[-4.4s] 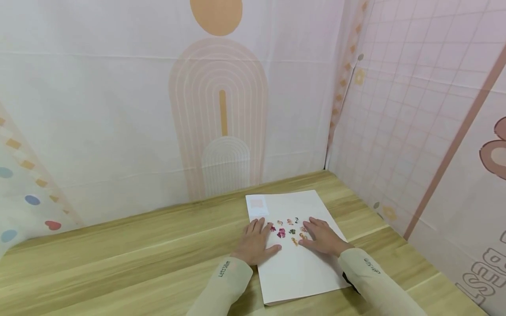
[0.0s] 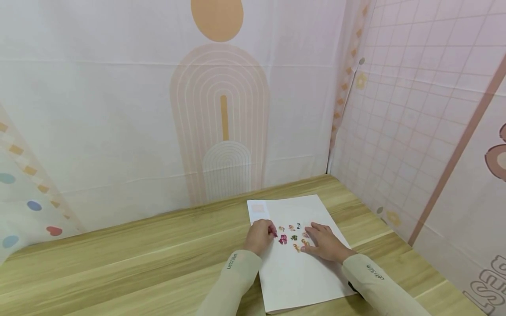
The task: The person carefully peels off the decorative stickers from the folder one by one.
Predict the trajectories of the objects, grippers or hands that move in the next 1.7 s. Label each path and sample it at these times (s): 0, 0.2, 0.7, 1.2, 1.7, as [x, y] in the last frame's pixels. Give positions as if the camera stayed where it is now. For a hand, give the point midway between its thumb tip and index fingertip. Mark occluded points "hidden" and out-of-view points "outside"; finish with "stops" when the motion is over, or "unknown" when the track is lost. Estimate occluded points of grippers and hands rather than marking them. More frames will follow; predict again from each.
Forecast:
small pink cartoon sticker: [274, 234] [273, 234] [274, 232] [261, 229] hidden
left hand: [262, 232] [262, 233] [261, 228] [248, 223] unknown

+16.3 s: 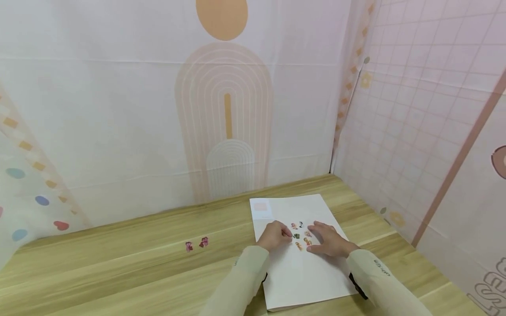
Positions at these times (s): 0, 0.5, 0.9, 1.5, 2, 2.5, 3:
left hand: [278, 238] [282, 242] [285, 244] [284, 243] [283, 242] [286, 244] [285, 239]

